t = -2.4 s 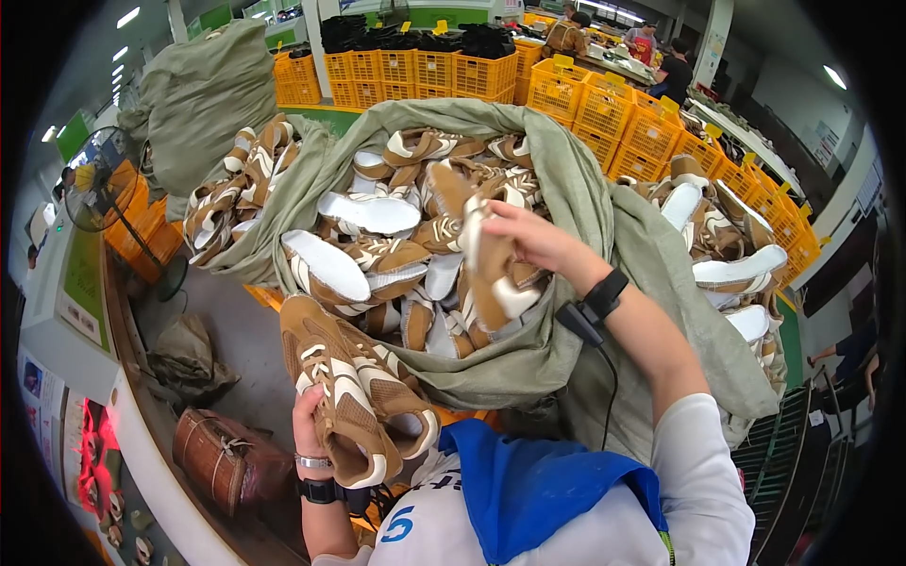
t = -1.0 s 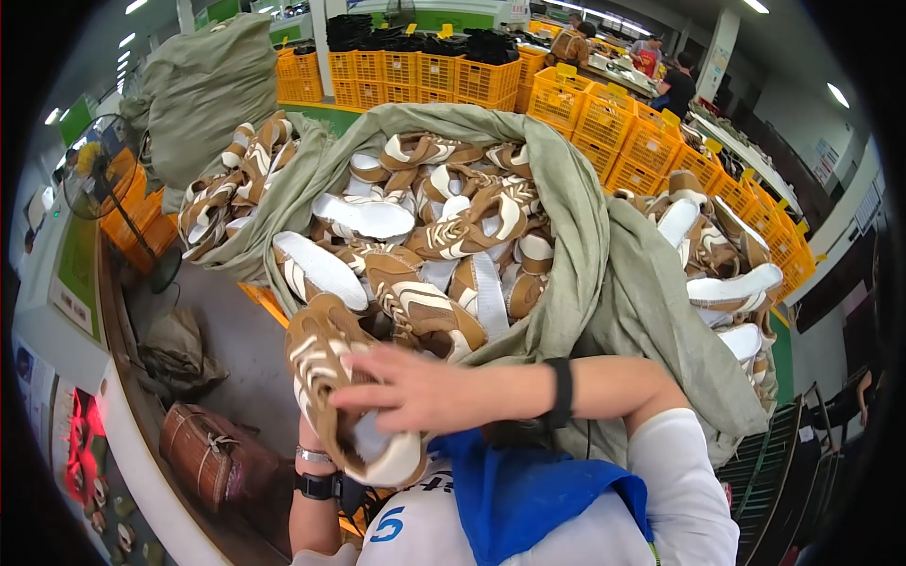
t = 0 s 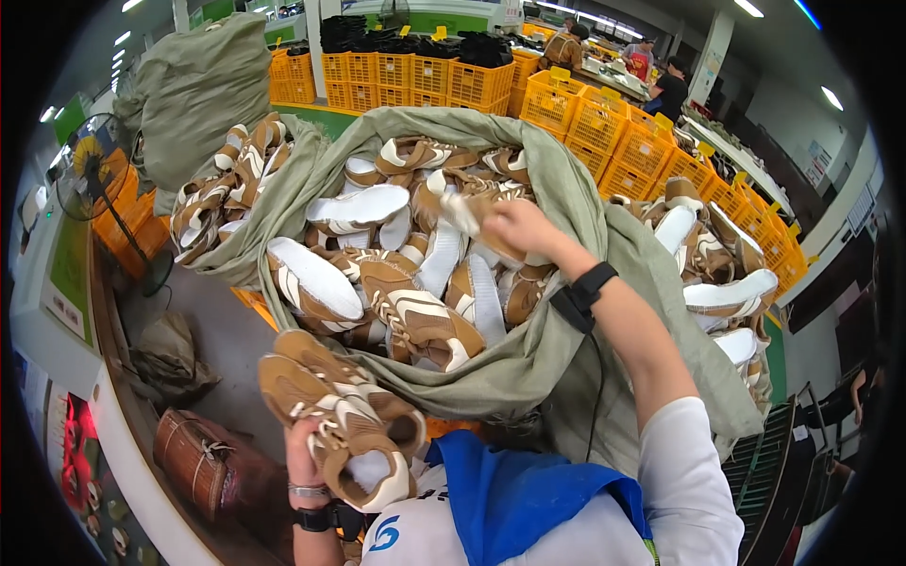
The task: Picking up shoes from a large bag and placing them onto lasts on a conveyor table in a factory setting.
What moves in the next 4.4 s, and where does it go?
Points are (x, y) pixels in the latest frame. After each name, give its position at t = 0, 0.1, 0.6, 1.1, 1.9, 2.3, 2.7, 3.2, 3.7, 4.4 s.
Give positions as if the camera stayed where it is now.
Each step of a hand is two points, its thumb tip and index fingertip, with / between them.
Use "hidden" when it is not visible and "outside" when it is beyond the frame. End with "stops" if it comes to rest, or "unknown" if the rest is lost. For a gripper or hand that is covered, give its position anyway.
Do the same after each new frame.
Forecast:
stack of brown sneaker uppers: (340, 417) (322, 415) (350, 399) (358, 416) (347, 408) (299, 423) (327, 419) (309, 434) (311, 441) (301, 437)
brown sneaker upper: (333, 432) (314, 429) (344, 413) hidden hidden hidden hidden hidden hidden hidden
brown sneaker upper: (484, 224) (462, 212) (362, 360) (360, 427) (352, 407) (280, 444) (301, 441) (282, 454) (281, 456) (270, 456)
brown sneaker upper: (477, 297) (477, 297) (477, 297) (477, 297) (477, 297) (481, 289) (489, 211) (441, 243) (443, 243) (436, 253)
left hand: (311, 422)/(317, 403) (290, 419)/(301, 399) (328, 401)/(317, 372) (337, 425)/(341, 409) (330, 418)/(317, 395) (259, 428)/(270, 425) (283, 423)/(298, 419) (273, 439)/(283, 439) stops
right hand: (492, 222)/(490, 224) (501, 200)/(491, 208) (415, 429)/(427, 400) (435, 483)/(437, 467) (436, 311)/(440, 301) (455, 270)/(464, 252) (531, 178)/(536, 176) (500, 277)/(471, 271) (434, 229)/(460, 218) (445, 349)/(426, 319)

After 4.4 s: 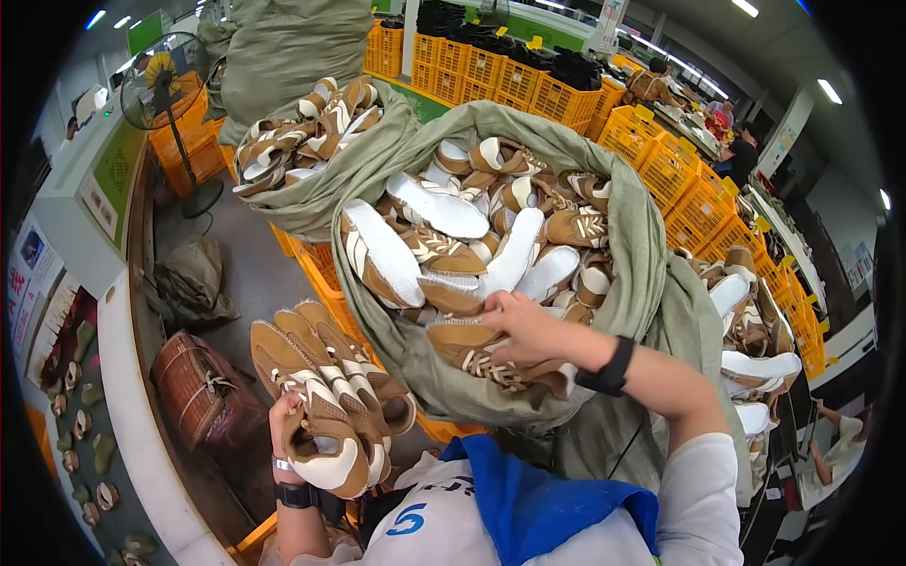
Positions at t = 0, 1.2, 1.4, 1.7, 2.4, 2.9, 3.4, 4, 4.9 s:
stack of brown sneaker uppers: (328, 396) (289, 402) (294, 399) (290, 398) (366, 342) (726, 410) (743, 517) hidden hidden
brown sneaker upper: (307, 410) (291, 412) (295, 408) (291, 408) (312, 377) hidden hidden hidden hidden
brown sneaker upper: hidden hidden hidden (498, 269) (789, 437) hidden hidden hidden hidden
left hand: (294, 397)/(308, 396) (271, 410)/(259, 384) (277, 406)/(264, 380) (271, 410)/(257, 383) (339, 349)/(361, 329) (717, 440)/(711, 420) (741, 553)/(744, 545) unknown
right hand: (500, 348)/(489, 315) (407, 303)/(410, 291) (398, 314)/(402, 301) (466, 230)/(468, 215) (854, 417)/(855, 388) unknown

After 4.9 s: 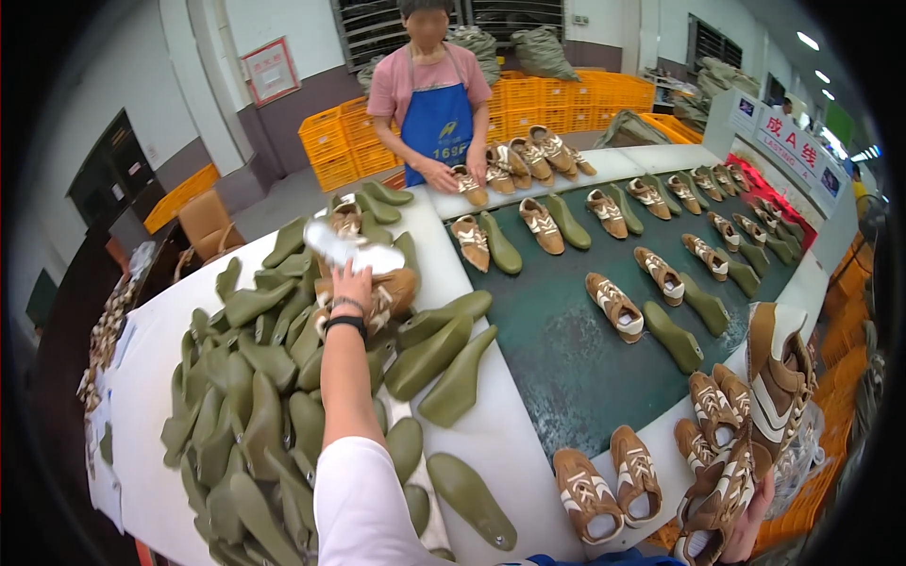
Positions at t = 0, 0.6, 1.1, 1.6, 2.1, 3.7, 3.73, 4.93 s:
brown sneaker upper: (779, 379) (596, 467) (583, 526) (551, 513) (551, 521) stops
brown sneaker upper: (718, 502) (647, 534) (696, 505) (677, 467) (690, 468) (690, 468) (699, 473) (588, 526)
green shoe last: (471, 499) (471, 499) (471, 499) (471, 499) (469, 505) (611, 360) stops
green shoe last: hidden hidden hidden outside outside (467, 542) outside outside
left hand: (372, 296)/(370, 266) (539, 418)/(542, 366) (529, 540)/(525, 521) (517, 524)/(499, 516) (440, 529)/(427, 519) (486, 539)/(473, 517) (509, 529)/(499, 506) (517, 469)/(520, 446)
right hand: (769, 463)/(758, 447) (667, 479)/(654, 483) (690, 489)/(684, 481) (666, 444)/(664, 412) (497, 536)/(473, 505) (697, 455)/(687, 441) (701, 471)/(691, 455) (635, 549)/(625, 537)

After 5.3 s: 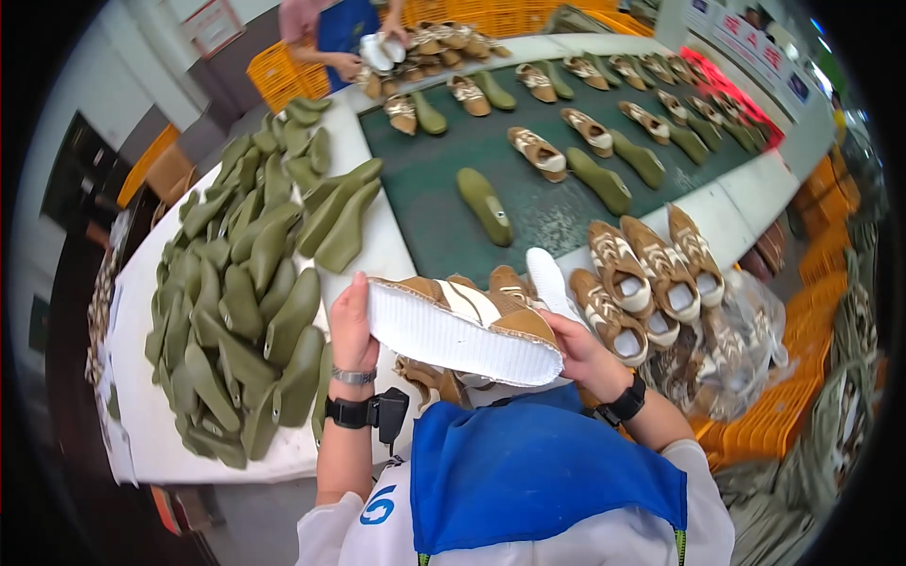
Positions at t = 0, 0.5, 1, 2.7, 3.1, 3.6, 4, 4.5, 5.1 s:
brown sneaker upper: (464, 330) (440, 223) (436, 169) (461, 165) stops
brown sneaker upper: (552, 287) (552, 287) (552, 287) (550, 300) (562, 313) stops
green shoe last: (323, 396) (323, 396) (325, 384) (386, 360) (379, 364) (369, 356) (373, 334) (376, 305) (430, 233)
left hand: (357, 277)/(381, 284) (373, 325)/(372, 316) (358, 400)/(348, 392) (404, 394)/(377, 361) (410, 387)/(386, 357) (389, 377)/(366, 350) (394, 350)/(376, 323) (372, 321)/(357, 297) (437, 257)/(419, 236)
right hand: (535, 309)/(513, 316) (500, 238)/(489, 222) (459, 199)/(447, 180) (540, 350)/(539, 326) (513, 377)/(493, 355) (512, 374)/(494, 354) (515, 377)/(498, 357) (505, 372)/(489, 352) (503, 382)/(488, 363)

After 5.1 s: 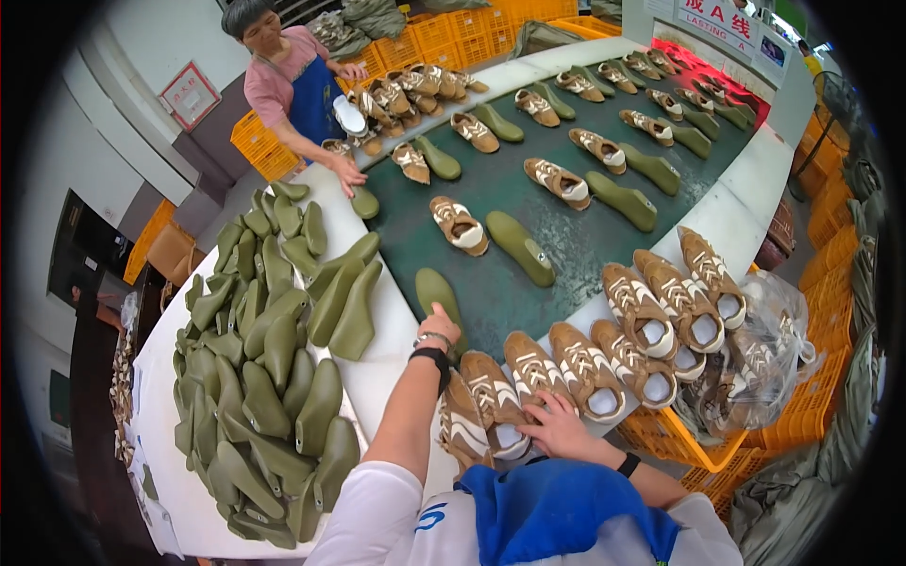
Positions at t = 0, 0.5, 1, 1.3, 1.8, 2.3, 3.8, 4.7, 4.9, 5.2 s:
brown sneaker upper: (462, 422) (462, 418) (466, 431) (462, 437) (476, 444) (484, 424) (527, 406) (508, 413) (500, 417) (502, 410)
green shoe last: (439, 307) (448, 323) stops
green shoe last: (335, 463) (335, 463) (335, 463) (335, 463) (335, 463) (335, 463) (337, 475) (395, 468) stops
green shoe last: (317, 406) (317, 406) (317, 406) (317, 406) (317, 406) (317, 406) (317, 406) (343, 429) (367, 442) (390, 443)
left hand: (451, 327)/(429, 307) (451, 422)/(432, 387) (456, 465)/(443, 420) (429, 428)/(425, 420) (458, 448)/(458, 432) (478, 443)/(466, 419) (351, 482)/(333, 482) (352, 429)/(341, 426) (374, 440)/(367, 433) (326, 474)/(320, 466)
right hand: (537, 445)/(519, 431) (559, 431)/(554, 411) (557, 430)/(549, 413) (524, 440)/(508, 419) (494, 450)/(485, 421) (491, 432)/(488, 413) (546, 413)/(550, 393) (527, 433)/(532, 409) (522, 439)/(524, 415) (532, 437)/(532, 413)

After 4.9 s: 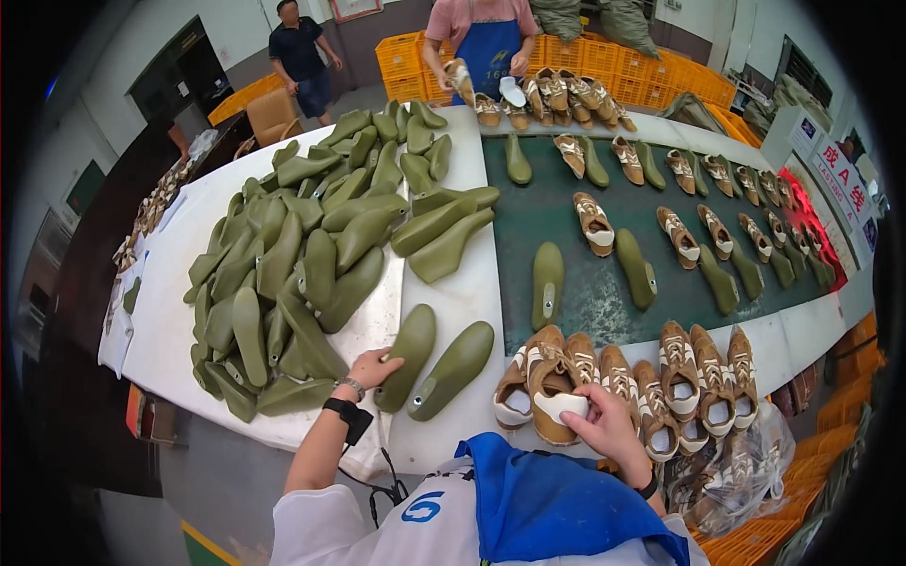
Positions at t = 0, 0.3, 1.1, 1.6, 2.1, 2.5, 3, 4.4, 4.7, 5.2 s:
brown sneaker upper: (553, 389) (557, 385) (549, 391) (549, 390) (544, 389) (546, 390) (536, 383) (551, 354) (552, 275) (529, 236)
green shoe last: (546, 284) (546, 284) (546, 284) (546, 284) (546, 284) (546, 284) (546, 284) (546, 284) (546, 284) (580, 278)
green shoe last: (405, 357) (439, 367) stops
green shoe last: (293, 396) (284, 391) (321, 415) (383, 377) (382, 368) (395, 361) (404, 347) (417, 352) stops
left hand: (401, 361)/(392, 353) (332, 369)/(331, 358) (365, 392)/(352, 376) (384, 397)/(358, 375) (392, 399)/(362, 373) (390, 384)/(367, 357) (398, 365)/(375, 350) (379, 376)/(357, 357) (393, 362)/(379, 352) (386, 371)/(376, 364)
right hand: (563, 417)/(574, 398) (569, 420)/(578, 400) (558, 424)/(567, 403) (563, 424)/(573, 404) (550, 428)/(561, 403) (552, 433)/(564, 408) (542, 423)/(550, 400) (563, 393)/(571, 366) (558, 294)/(563, 274) (573, 274)/(580, 256)

